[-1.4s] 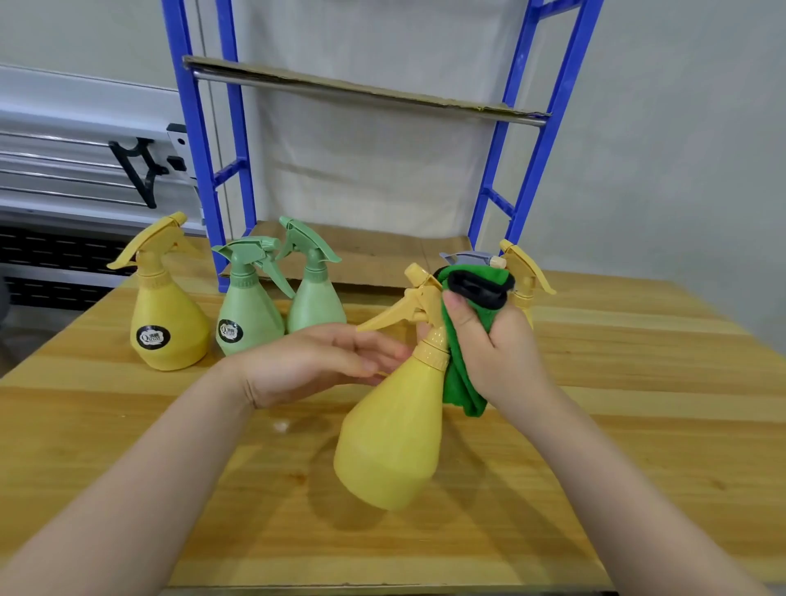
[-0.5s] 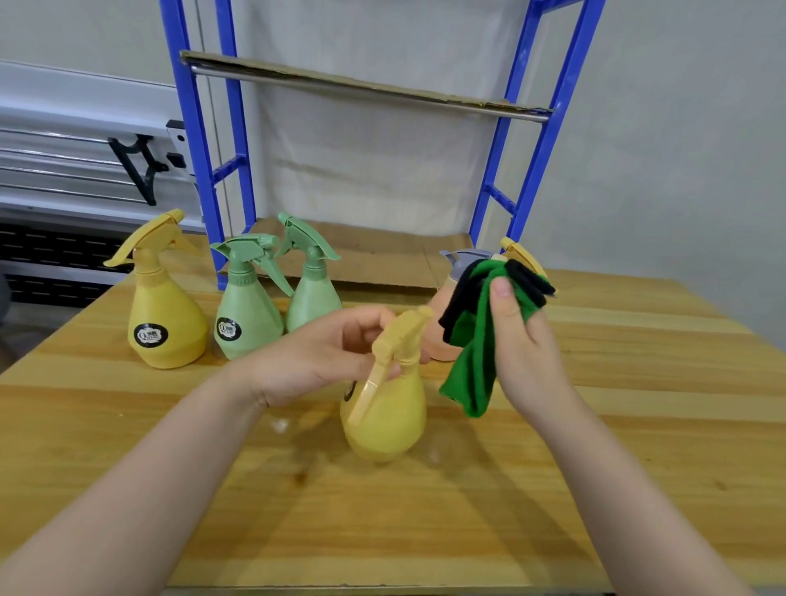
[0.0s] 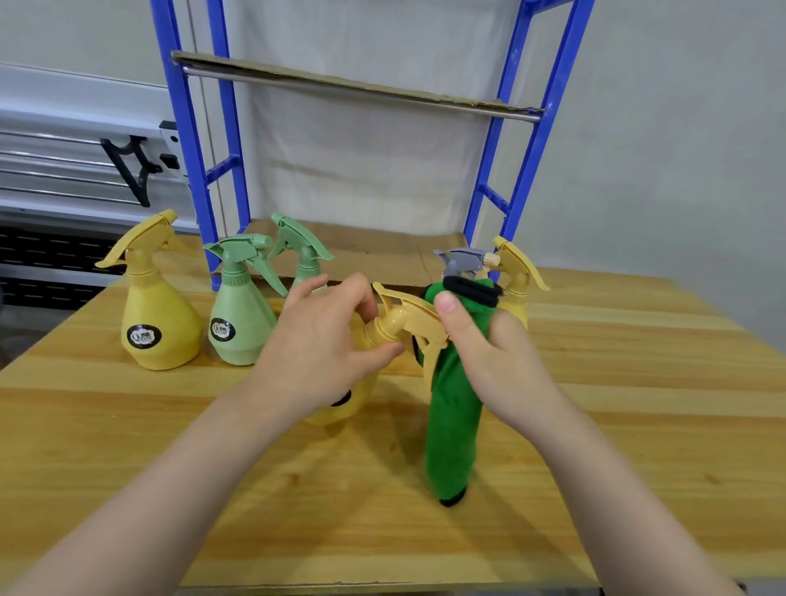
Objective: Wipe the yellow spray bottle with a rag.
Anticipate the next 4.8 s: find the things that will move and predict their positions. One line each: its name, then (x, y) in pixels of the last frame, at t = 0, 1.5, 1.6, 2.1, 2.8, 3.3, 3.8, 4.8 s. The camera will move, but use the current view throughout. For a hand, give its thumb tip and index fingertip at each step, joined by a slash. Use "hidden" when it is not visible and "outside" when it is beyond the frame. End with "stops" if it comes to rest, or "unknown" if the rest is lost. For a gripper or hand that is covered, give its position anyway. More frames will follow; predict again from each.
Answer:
yellow spray bottle: (354, 362) (353, 331) (385, 300) (362, 370) (417, 362) (464, 357) (473, 358) (460, 350)
green rag with black trim: (454, 387) (424, 372) (427, 367) (425, 376) (473, 378) (528, 384) (583, 395) (329, 392)
left hand: (406, 343)/(369, 315) (396, 343)/(363, 314) (398, 345)/(368, 321) (397, 343)/(367, 324) (443, 338)/(422, 322) (487, 321)/(460, 311) (491, 335)/(474, 311) (143, 298)/(110, 289)
right hand: (438, 291)/(442, 345) (412, 305)/(435, 317) (429, 287)/(442, 321) (407, 302)/(405, 319) (476, 316)/(469, 317) (568, 330)/(552, 355) (601, 329)/(609, 374) (344, 340)/(343, 338)

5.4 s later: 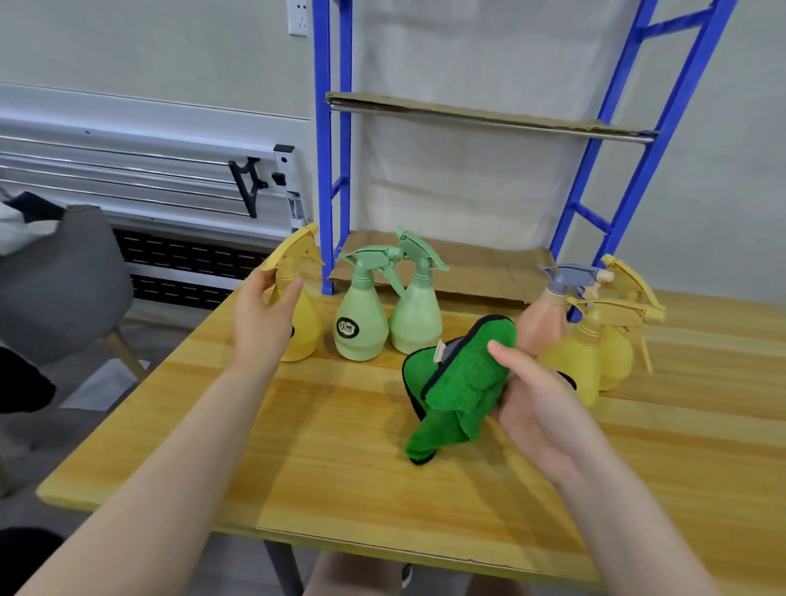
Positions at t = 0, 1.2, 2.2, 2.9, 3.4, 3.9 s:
yellow spray bottle: (296, 307) (449, 394) (479, 368) (476, 363) (459, 346) (488, 359)
green rag with black trim: (457, 383) (494, 422) (473, 444) (458, 436) (458, 444) (474, 441)
left hand: (298, 275)/(289, 267) (484, 359)/(482, 336) (496, 352)/(497, 339) (489, 322)/(486, 318) (445, 287)/(452, 286) (500, 338)/(500, 334)
right hand: (488, 347)/(467, 342) (520, 414)/(498, 367) (447, 387)/(480, 337) (436, 390)/(478, 350) (445, 427)/(494, 357) (448, 374)/(463, 351)

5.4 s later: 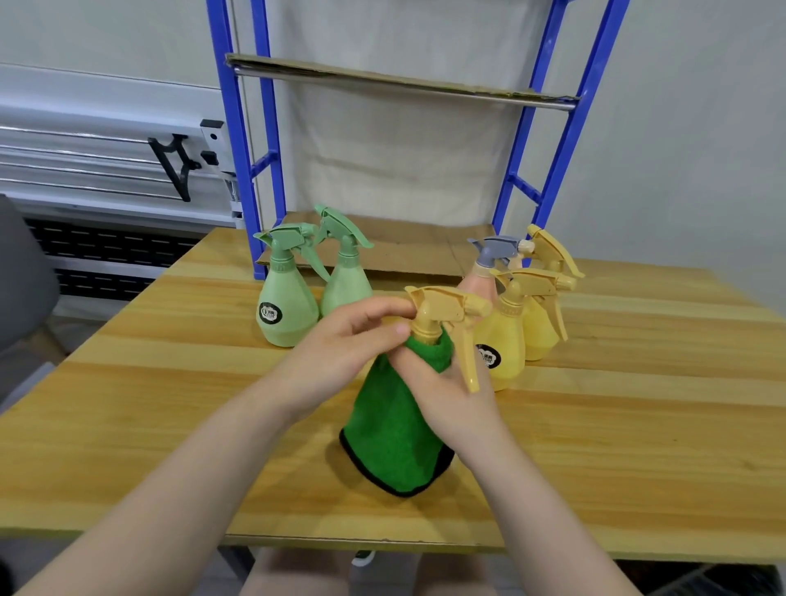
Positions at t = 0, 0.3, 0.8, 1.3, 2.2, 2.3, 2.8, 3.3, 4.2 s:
yellow spray bottle: (424, 338) (420, 328) (394, 339) (376, 329) (380, 339) (371, 338) (360, 342) (414, 317) (387, 320)
green rag with black trim: (395, 418) (391, 408) (372, 416) (358, 431) (366, 412) (366, 412) (363, 450) (395, 403) (398, 403)
left hand: (410, 326)/(424, 321) (430, 343)/(432, 306) (408, 311)/(399, 286) (383, 282)/(389, 274) (365, 305)/(384, 289) (352, 297)/(373, 281) (331, 262)/(371, 266) (386, 313)/(410, 303) (349, 280)/(371, 267)
right hand: (388, 345)/(389, 329) (386, 342)/(404, 309) (357, 381)/(402, 324) (349, 400)/(394, 325) (347, 374)/(376, 324) (350, 387)/(379, 329) (359, 417)/(381, 343) (381, 329)/(396, 307) (432, 353)/(427, 329)

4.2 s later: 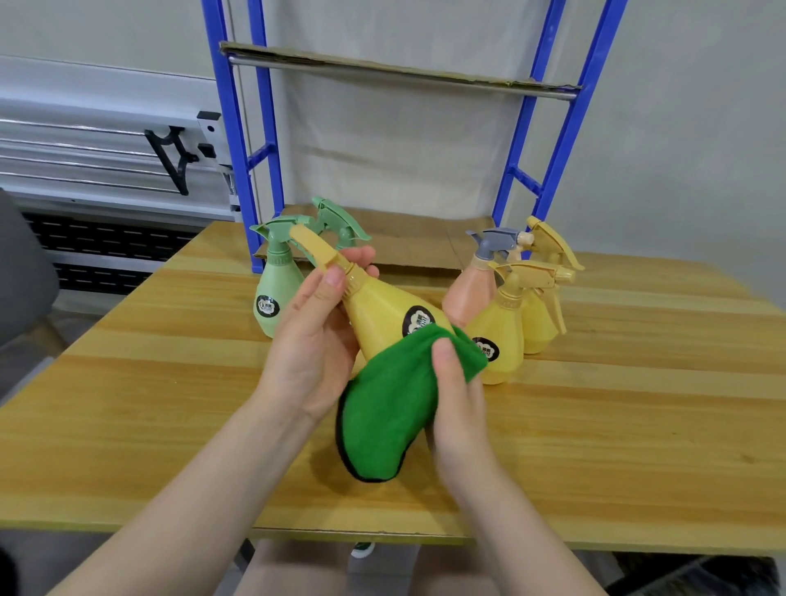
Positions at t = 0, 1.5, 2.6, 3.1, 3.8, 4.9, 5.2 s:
yellow spray bottle: (383, 312) (362, 343) (379, 329) (379, 329) (368, 376) (359, 386) (361, 405)
green rag with black trim: (395, 396) (457, 374) (420, 360) (418, 364) (467, 351) (430, 350) (432, 364)
left hand: (345, 272)/(367, 259) (410, 305)/(386, 313) (385, 351)/(395, 342) (396, 343)/(411, 323) (381, 317)/(408, 310) (410, 320)/(400, 329) (406, 328)/(405, 339)
right hand: (429, 346)/(424, 322) (490, 314)/(464, 314) (389, 278)/(435, 294) (401, 305)/(437, 296) (500, 276)/(467, 295) (422, 258)/(427, 297) (412, 278)/(415, 307)

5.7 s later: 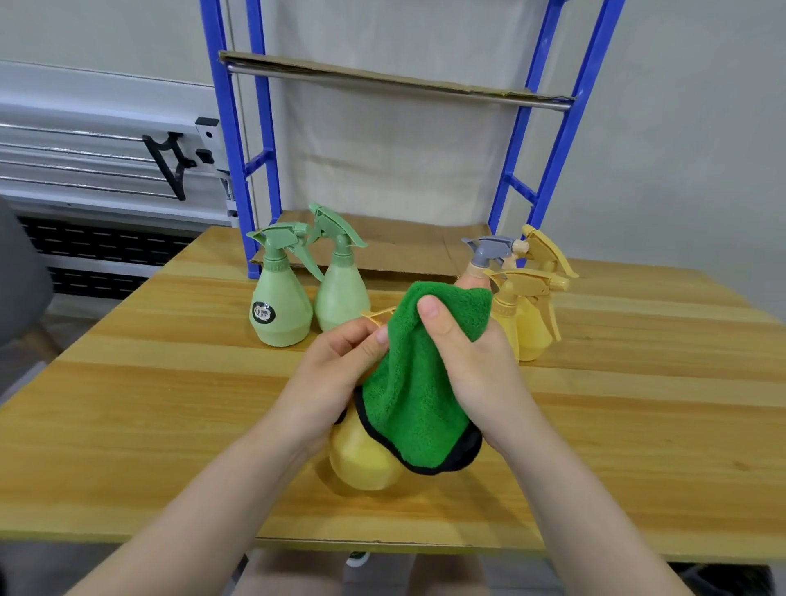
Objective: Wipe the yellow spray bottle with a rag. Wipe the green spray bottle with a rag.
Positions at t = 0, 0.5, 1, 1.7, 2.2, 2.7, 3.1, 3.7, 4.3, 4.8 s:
yellow spray bottle: (362, 436) (399, 377) (432, 317) (447, 312) (423, 302) stops
green spray bottle: (279, 290) (279, 290) (279, 290) (279, 290) (279, 290) (279, 290) (280, 289) (347, 352) (346, 348) (348, 327)
green rag with black trim: (418, 381) (433, 381) (485, 412) (491, 418) (425, 379) (375, 375) (389, 388) (400, 383) (387, 382) (378, 412)
left hand: (394, 326)/(402, 346) (405, 315)/(402, 337) (410, 270)/(419, 273) (429, 284)/(423, 270) (316, 315)/(314, 316) (283, 264)/(269, 243) (283, 257)/(278, 238) (363, 294)/(391, 282) (355, 289)/(372, 274) (340, 274)/(356, 259)
right hand: (418, 305)/(397, 329) (437, 334)/(458, 351) (472, 363)/(500, 351) (491, 398)/(491, 369) (435, 356)/(462, 328) (399, 336)/(394, 326) (407, 351)/(397, 336) (397, 318)/(386, 293) (374, 333)/(371, 292) (379, 370)/(393, 316)

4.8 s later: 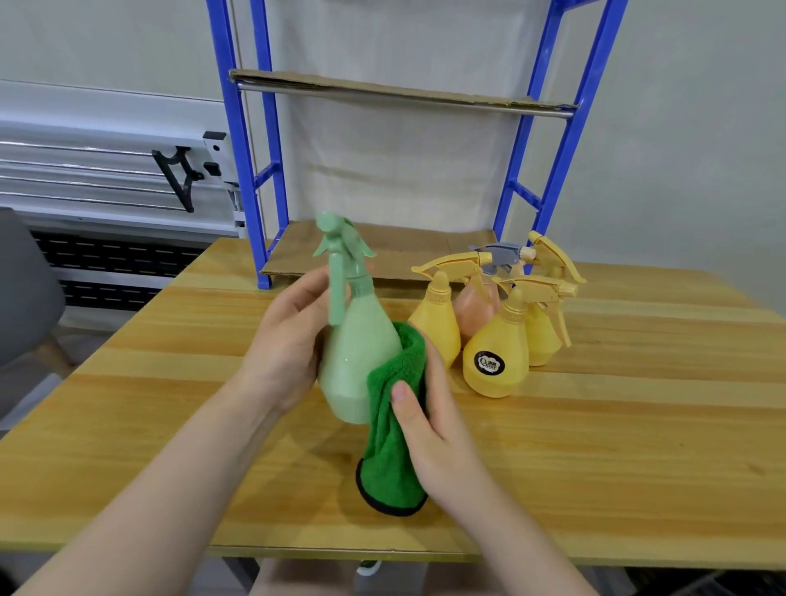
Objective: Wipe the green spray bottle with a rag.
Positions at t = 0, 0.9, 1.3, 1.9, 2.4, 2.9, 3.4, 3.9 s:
green spray bottle: (362, 338) (366, 333) (376, 333) (374, 388) (374, 409) (388, 379) (376, 343) (381, 339)
green rag with black trim: (393, 420) (389, 415) (391, 394) (403, 431) (411, 447) (417, 451) (389, 435) (401, 399)
left hand: (354, 285)/(368, 270) (358, 284)/(363, 282) (402, 323)/(388, 300) (405, 332)/(420, 318) (411, 338)/(427, 336) (409, 327)/(420, 317) (386, 288)/(392, 276) (414, 306)/(400, 295)
right hand: (393, 379)/(405, 325) (365, 395)/(409, 330) (370, 358)/(405, 305) (369, 362)/(380, 332) (380, 376)/(380, 345) (395, 403)/(409, 355) (380, 388)/(409, 334) (373, 349)/(401, 300)

